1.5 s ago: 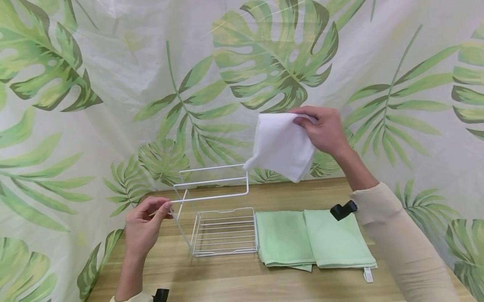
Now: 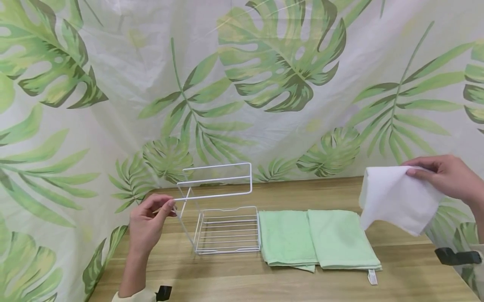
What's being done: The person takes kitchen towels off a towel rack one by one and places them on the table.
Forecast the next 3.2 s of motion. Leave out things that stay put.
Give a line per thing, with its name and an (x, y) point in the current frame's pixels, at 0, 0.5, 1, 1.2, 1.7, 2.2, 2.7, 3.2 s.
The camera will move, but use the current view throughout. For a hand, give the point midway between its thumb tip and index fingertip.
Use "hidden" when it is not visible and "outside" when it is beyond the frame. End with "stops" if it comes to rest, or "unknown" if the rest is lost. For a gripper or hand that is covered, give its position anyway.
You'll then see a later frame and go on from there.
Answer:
white towel: (399, 197) (410, 222) (424, 240) (429, 249) (408, 247) (397, 244) (392, 242) (390, 243)
right hand: (393, 168) (394, 194) (405, 210) (405, 216) (391, 216) (376, 211) (369, 211) (367, 215)

